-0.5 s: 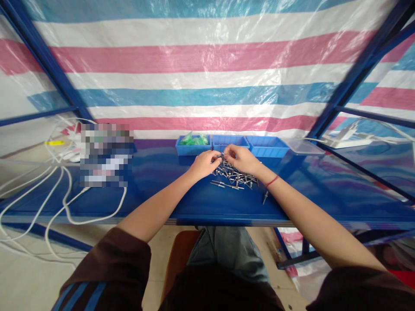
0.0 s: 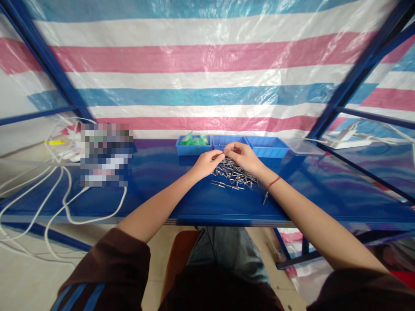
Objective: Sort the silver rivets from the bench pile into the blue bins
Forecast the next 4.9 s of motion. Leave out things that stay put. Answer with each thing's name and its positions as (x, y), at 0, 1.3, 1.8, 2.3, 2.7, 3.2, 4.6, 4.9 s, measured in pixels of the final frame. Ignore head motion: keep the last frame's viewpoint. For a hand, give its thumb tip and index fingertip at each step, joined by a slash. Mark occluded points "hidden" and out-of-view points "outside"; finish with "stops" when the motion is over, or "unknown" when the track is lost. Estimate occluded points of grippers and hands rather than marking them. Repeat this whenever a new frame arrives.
left hand: (224, 156)/(227, 157) (217, 152)/(218, 148) (219, 157)/(220, 152) (228, 166)/(227, 164) (222, 166)/(222, 161) (220, 162)/(221, 159) (227, 158)/(228, 158) (226, 156)/(225, 156)
right hand: (224, 151)/(225, 153) (247, 153)/(242, 159) unknown

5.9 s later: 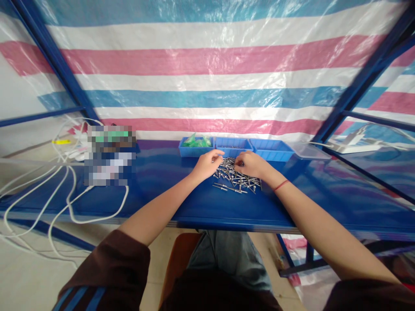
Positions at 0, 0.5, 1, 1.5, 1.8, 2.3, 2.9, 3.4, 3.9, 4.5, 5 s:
silver rivet: hidden hidden (228, 155) (229, 151) (236, 139) hidden hidden hidden hidden hidden hidden
silver rivet: hidden hidden hidden hidden hidden hidden hidden (227, 157) (228, 154) (237, 145) hidden
left hand: (222, 158)/(225, 155) (227, 158)/(225, 158) (227, 153)/(225, 153) (226, 153)/(227, 151) (225, 151)/(227, 148) (225, 165)/(229, 165) (227, 166)/(229, 164) (230, 160)/(229, 163) (228, 157)/(226, 159) (225, 163)/(225, 160) (221, 167)/(223, 166)
right hand: (236, 166)/(236, 168) (237, 158)/(235, 161) (227, 155)/(229, 160) (229, 153)/(232, 151) (236, 140)/(240, 145) (240, 157)/(237, 159) (235, 164)/(234, 168) (226, 155)/(229, 157) (230, 153)/(228, 155) (241, 144)/(240, 146) (236, 161)/(231, 162)

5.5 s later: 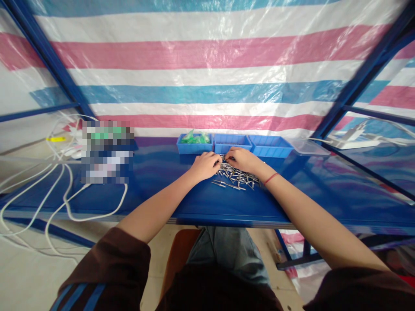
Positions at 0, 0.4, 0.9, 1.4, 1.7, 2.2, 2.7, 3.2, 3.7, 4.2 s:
silver rivet: hidden hidden (224, 152) (225, 150) (225, 149) (235, 138) hidden hidden hidden hidden
left hand: (219, 163)/(221, 163) (224, 160)/(223, 159) (224, 153)/(224, 157) (227, 154)/(227, 154) (225, 152)/(223, 152) (216, 151)/(220, 149) (219, 158)/(224, 158) (221, 162)/(225, 163) (228, 163)/(228, 160) (228, 158)/(228, 160)
right hand: (228, 160)/(226, 163) (226, 156)/(225, 159) (224, 154)/(225, 152) (225, 149)/(225, 149) (226, 150)/(223, 150) (237, 137)/(237, 139) (239, 158)/(233, 164) (235, 161)/(236, 167) (227, 155)/(227, 157) (224, 153)/(226, 156)

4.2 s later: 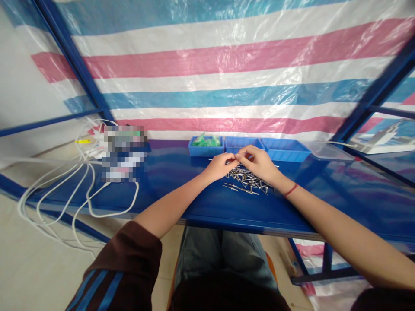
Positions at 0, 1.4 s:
right hand: (236, 155)/(238, 159) (250, 160)/(247, 165)

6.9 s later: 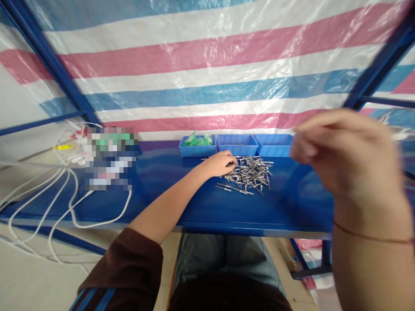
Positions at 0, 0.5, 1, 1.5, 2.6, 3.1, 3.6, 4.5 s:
silver rivet: hidden hidden (231, 159) (235, 149) hidden hidden hidden hidden
left hand: (235, 166)/(237, 166) (226, 163)/(231, 160) (230, 162)/(230, 163) (235, 151)/(235, 155) (229, 152)/(232, 148) (234, 157)/(236, 153) (229, 157)/(233, 157) (232, 163)/(232, 164)
right hand: (295, 160)/(279, 157) (234, 161)/(235, 166) (235, 161)/(233, 164) (234, 144)/(237, 148) unknown

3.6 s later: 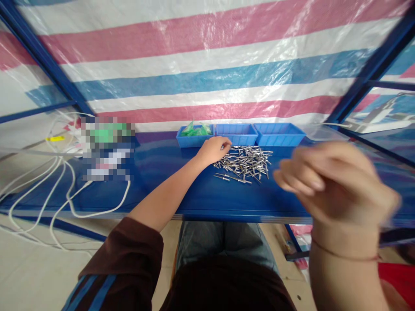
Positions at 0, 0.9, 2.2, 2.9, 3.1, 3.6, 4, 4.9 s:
left hand: (228, 147)/(232, 146) (230, 153)/(231, 154) (230, 136)/(230, 135) (229, 151)/(229, 153) (229, 149)/(228, 153) (228, 149)/(228, 154) (231, 140)/(233, 144) (237, 139)/(238, 140)

